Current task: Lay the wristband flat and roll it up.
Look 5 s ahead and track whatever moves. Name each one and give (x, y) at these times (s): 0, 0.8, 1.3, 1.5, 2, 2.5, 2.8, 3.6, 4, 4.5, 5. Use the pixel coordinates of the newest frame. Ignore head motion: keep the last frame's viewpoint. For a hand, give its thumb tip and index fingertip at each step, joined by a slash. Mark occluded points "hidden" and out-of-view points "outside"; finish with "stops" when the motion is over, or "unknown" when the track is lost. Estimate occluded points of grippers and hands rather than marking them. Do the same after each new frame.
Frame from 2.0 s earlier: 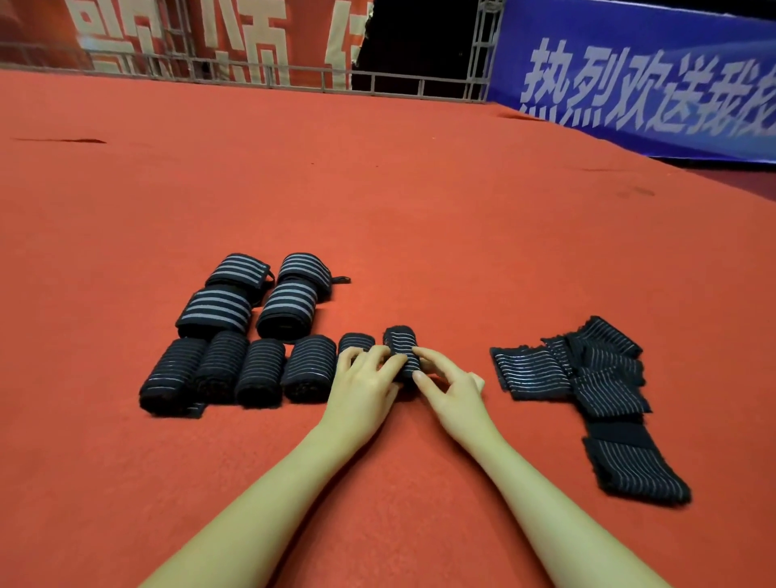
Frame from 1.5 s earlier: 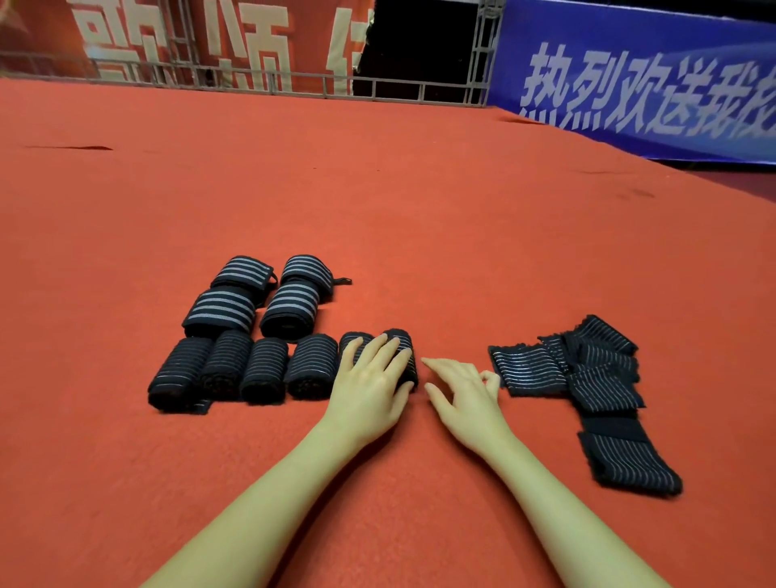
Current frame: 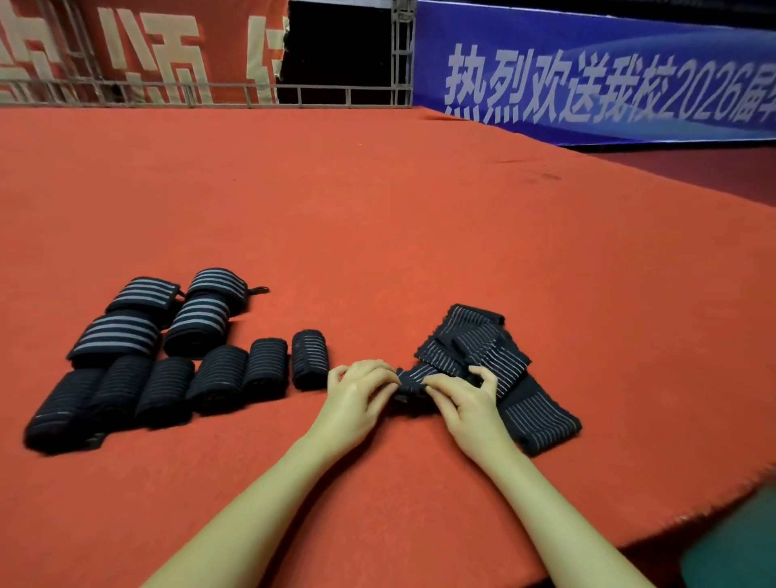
black pinstriped wristband: (434, 361) (367, 418) (358, 419) (353, 433) (358, 423) (350, 432) (340, 450) (375, 397) (380, 396) (404, 422) (336, 424)
black pinstriped wristband: (487, 349) (487, 349) (487, 349) (487, 349) (487, 349) (487, 349) (408, 390) (419, 386) (419, 386) (426, 391) hidden
black pinstriped wristband: (535, 415) (535, 415) (535, 415) (535, 415) (535, 415) (535, 415) (535, 415) (510, 431) (514, 429) (522, 438) (522, 438)
left hand: (395, 383)/(401, 380) (326, 483)/(330, 464) (325, 501)/(325, 486) (323, 509)/(317, 500) (311, 491)/(325, 459) (305, 437)/(313, 438) (316, 414)/(322, 415) (420, 447)/(427, 425) (421, 448)/(425, 424) (384, 442)/(386, 425) (317, 376)/(320, 361)
right hand: (430, 383)/(423, 380) (355, 449)/(360, 453) (346, 447)/(344, 435) (381, 425)/(382, 413) (370, 435)/(367, 411) (345, 448)/(342, 440) (390, 400)/(400, 373) (420, 454)/(447, 417) (465, 428)/(466, 431) (463, 394)/(445, 378) (358, 369)/(342, 356)

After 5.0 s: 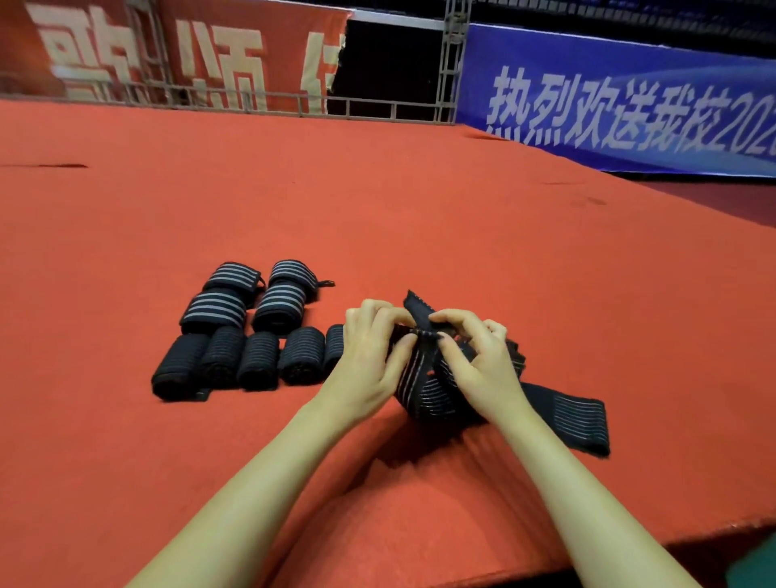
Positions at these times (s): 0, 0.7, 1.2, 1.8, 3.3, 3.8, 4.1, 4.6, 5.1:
black pinstriped wristband: (427, 370) (403, 362) (401, 362) (409, 282) (395, 313) (413, 258) (433, 219) (450, 231) (429, 261)
black pinstriped wristband: hidden hidden hidden hidden (376, 406) (411, 381) (400, 330) (350, 387) (350, 387)
black pinstriped wristband: (567, 418) (567, 418) (567, 418) (567, 418) (567, 418) (475, 434) (480, 424) stops
left hand: (409, 332)/(412, 320) (388, 322)/(389, 314) (382, 324)/(381, 304) (372, 243)/(378, 241) (380, 248)/(386, 231) (389, 182)/(391, 167) (404, 139)/(417, 122) (434, 149)/(439, 139) (415, 208)/(423, 189)
right hand: (440, 332)/(430, 318) (415, 315)/(399, 312) (403, 324)/(396, 314) (418, 219)/(406, 202) (424, 256)/(420, 228) (444, 183)/(433, 164) (476, 125)/(462, 116) (482, 158)/(482, 135) (465, 207)/(458, 190)

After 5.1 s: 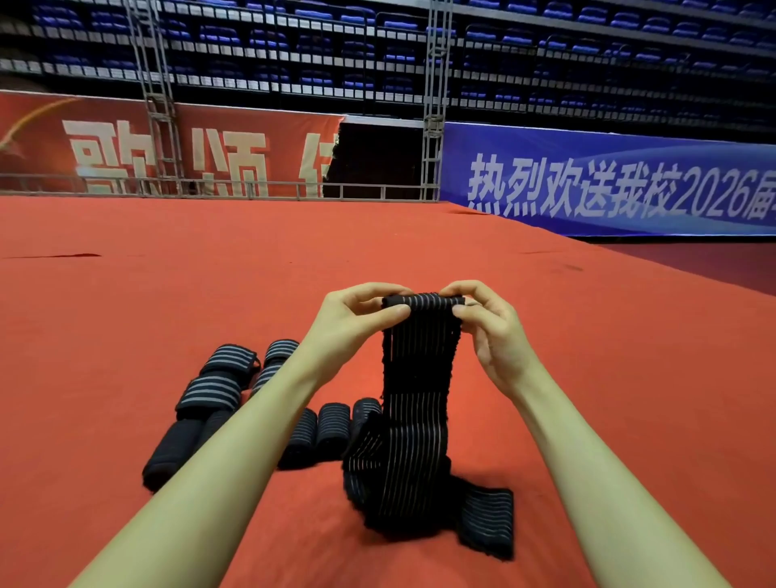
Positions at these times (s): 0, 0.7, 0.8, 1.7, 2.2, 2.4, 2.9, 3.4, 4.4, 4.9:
black pinstriped wristband: (420, 358) (410, 376) (411, 376) (401, 377) (394, 364) (391, 362) (393, 373) (401, 374) (423, 366) (402, 339)
left hand: (405, 312)/(411, 297) (387, 327)/(392, 320) (388, 332)/(392, 319) (377, 347)/(384, 334) (370, 335)/(359, 304) (369, 335)/(356, 301) (367, 361)/(374, 340) (377, 345)/(376, 324) (357, 375)/(365, 363) unknown
right hand: (447, 311)/(440, 298) (430, 336)/(426, 319) (432, 340)/(427, 322) (417, 352)/(415, 329) (424, 337)/(424, 311) (417, 341)/(408, 320) (418, 339)/(410, 335) (417, 351)/(416, 328) (447, 338)/(449, 318) unknown

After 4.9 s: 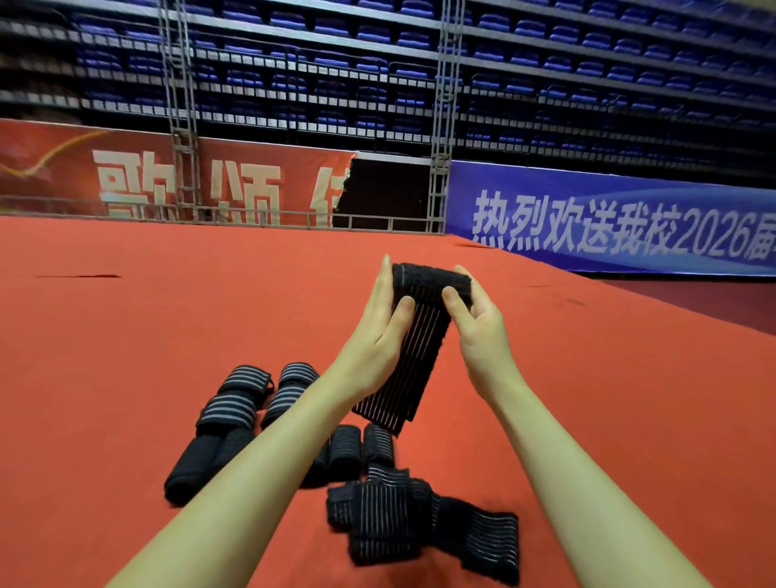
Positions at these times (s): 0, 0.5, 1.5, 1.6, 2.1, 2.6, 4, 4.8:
black pinstriped wristband: (418, 352) (398, 325) (382, 344) (382, 346) (369, 356) (360, 367) (408, 412) (409, 424)

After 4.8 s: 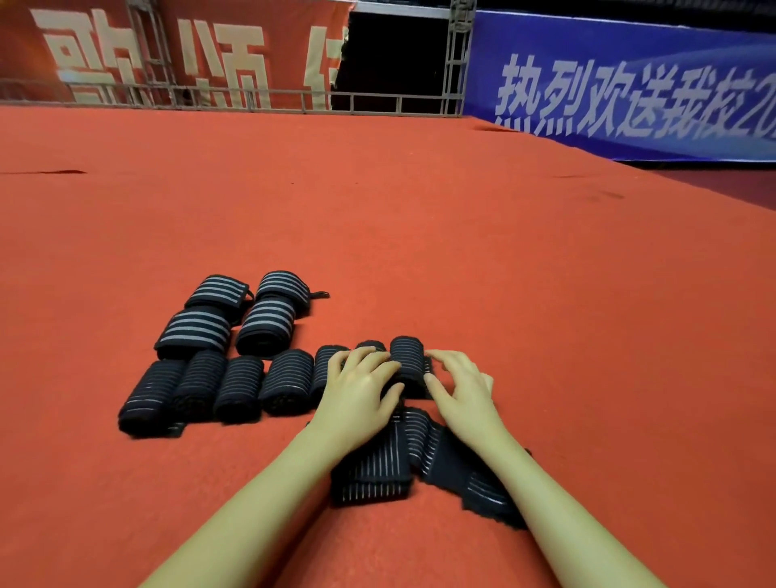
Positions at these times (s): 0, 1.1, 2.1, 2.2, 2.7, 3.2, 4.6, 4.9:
black pinstriped wristband: (373, 463) (336, 514) (356, 495) (358, 481) (387, 460) (359, 514) (346, 509) (362, 523)
black pinstriped wristband: (473, 479) (473, 479) (473, 479) (473, 479) (473, 479) (473, 479) (429, 496) (450, 486)
left hand: (398, 386)/(393, 376) (317, 540)/(314, 524) (326, 578)/(343, 532) (325, 567)/(341, 526) (360, 531)/(368, 485) (388, 407)/(391, 369) (334, 424)/(346, 400) (389, 440)/(411, 417)
right hand: (427, 371)/(420, 350) (333, 525)/(331, 461) (392, 424)/(383, 426) (419, 405)/(410, 411) (479, 395)/(474, 370) (416, 414)/(418, 417) (419, 445)/(420, 442) (427, 499)/(458, 466)

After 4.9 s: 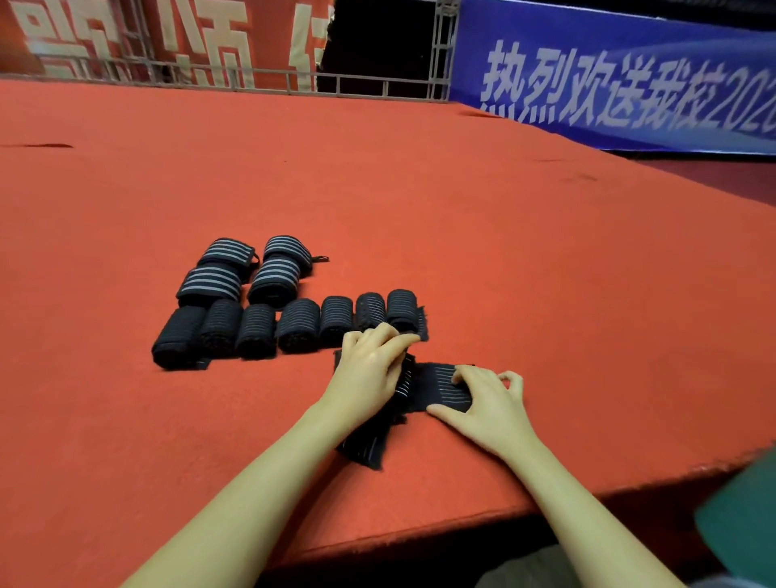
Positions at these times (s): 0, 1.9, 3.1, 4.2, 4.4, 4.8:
black pinstriped wristband: (376, 418) (410, 389) (440, 405) (440, 413) (446, 413) (439, 412)
black pinstriped wristband: (446, 388) (474, 335) (509, 346) (505, 368) (495, 368) (492, 368)
left hand: (398, 356)/(415, 339) (381, 311)/(388, 296) (418, 356)/(462, 356) (414, 363)/(433, 356) (437, 346)/(449, 337) (435, 360)/(436, 356)
right hand: (427, 402)/(451, 384) (484, 326)/(482, 329) (467, 369)/(461, 370) (484, 386)/(481, 389) (481, 365)/(479, 368) (471, 361)/(466, 365)

